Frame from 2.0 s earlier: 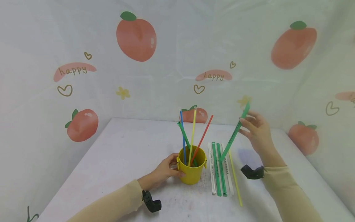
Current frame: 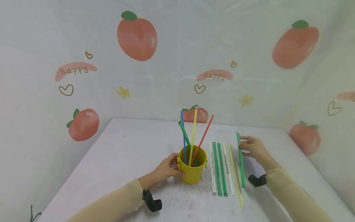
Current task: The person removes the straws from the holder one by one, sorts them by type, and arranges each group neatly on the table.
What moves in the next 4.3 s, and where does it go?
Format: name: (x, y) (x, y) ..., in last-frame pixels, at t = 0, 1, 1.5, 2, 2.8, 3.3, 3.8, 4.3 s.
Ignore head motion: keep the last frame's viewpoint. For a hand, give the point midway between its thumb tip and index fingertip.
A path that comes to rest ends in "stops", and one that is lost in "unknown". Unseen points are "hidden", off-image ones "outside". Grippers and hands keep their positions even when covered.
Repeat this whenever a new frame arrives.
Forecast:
green paper-wrapped straw: (241, 159) (239, 167) (238, 170) stops
right hand: (239, 141) (236, 153) (235, 155) stops

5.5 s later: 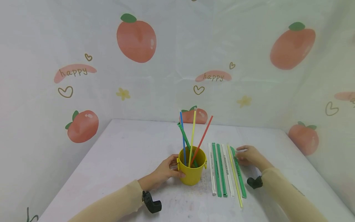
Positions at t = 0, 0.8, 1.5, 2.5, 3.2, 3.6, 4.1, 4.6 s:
red straw: (201, 141) (201, 141) (201, 141) (201, 140) (202, 140) (203, 138) (206, 134) (212, 129)
right hand: (237, 154) (223, 129) (210, 130) (201, 137) (200, 138) (202, 136) (206, 129) (214, 119)

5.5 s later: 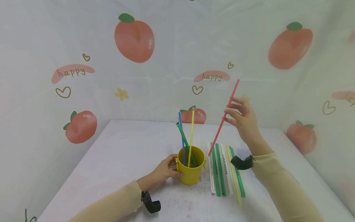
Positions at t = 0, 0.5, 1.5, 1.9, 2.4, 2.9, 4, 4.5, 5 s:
red straw: (224, 117) (230, 127) (234, 146) (237, 155) (242, 165) (245, 173) (245, 177) stops
right hand: (228, 103) (233, 110) (234, 129) (235, 138) (238, 148) (241, 157) (241, 162) stops

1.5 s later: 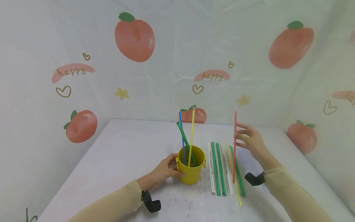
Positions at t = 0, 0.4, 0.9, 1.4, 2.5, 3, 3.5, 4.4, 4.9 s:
red straw: (235, 146) (237, 155) (243, 165) (245, 172) (246, 176) stops
right hand: (234, 129) (235, 138) (239, 148) (241, 156) (241, 161) stops

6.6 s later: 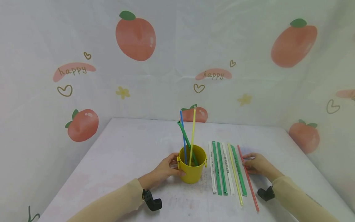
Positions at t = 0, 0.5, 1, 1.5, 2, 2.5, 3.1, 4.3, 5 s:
red straw: (247, 176) (255, 193) stops
right hand: (243, 163) (243, 163) (244, 159) (238, 141) (224, 126) (207, 124) (196, 126) (192, 133) (191, 133)

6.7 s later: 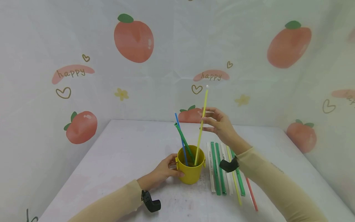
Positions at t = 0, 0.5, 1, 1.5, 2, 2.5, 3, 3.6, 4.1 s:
yellow straw: (202, 125) (214, 118) (226, 119) (232, 128) (238, 142) (242, 159) (244, 167) (250, 171) (252, 173)
right hand: (202, 115) (216, 104) (230, 103) (234, 114) (237, 127) (238, 142) (239, 151) (245, 155) (248, 159)

